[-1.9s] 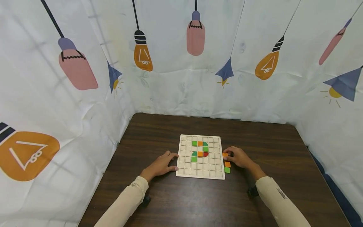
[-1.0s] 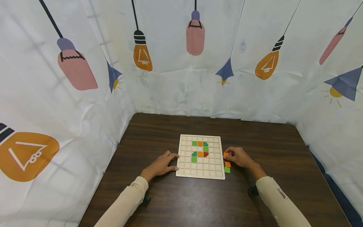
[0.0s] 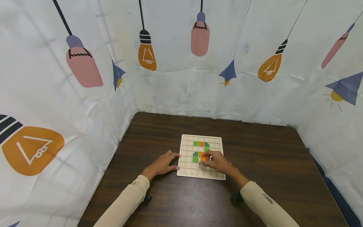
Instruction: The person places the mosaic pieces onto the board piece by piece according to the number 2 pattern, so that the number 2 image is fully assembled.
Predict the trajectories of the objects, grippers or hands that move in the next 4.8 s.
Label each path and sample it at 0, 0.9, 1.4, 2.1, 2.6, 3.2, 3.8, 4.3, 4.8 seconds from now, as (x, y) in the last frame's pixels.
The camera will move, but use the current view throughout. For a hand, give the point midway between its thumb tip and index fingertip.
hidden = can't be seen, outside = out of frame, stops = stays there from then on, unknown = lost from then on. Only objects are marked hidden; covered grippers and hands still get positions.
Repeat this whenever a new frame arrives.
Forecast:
orange square mosaic tile: (203, 159) (195, 165) stops
right hand: (196, 162) (188, 168) (191, 167) (223, 165) (225, 165) (221, 164) stops

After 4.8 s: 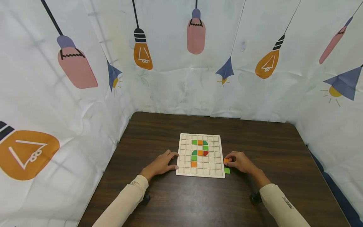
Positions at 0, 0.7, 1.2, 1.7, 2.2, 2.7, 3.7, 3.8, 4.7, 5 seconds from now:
orange square mosaic tile: (226, 161) (219, 157) (208, 160) (202, 163) (201, 164) stops
right hand: (221, 164) (213, 160) (203, 163) (196, 166) (194, 168) (193, 168) (208, 165) (213, 166) (223, 174) (222, 175)

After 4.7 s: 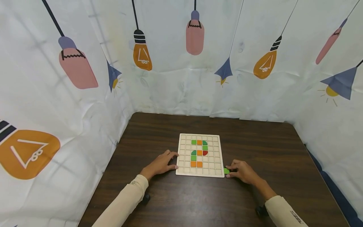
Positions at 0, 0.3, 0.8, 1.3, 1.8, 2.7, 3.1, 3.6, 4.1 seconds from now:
light green square mosaic tile: (227, 171) (227, 172) (227, 170) (224, 165) (211, 165) (206, 165) stops
right hand: (222, 173) (221, 174) (222, 175) (219, 169) (206, 169) (201, 169) stops

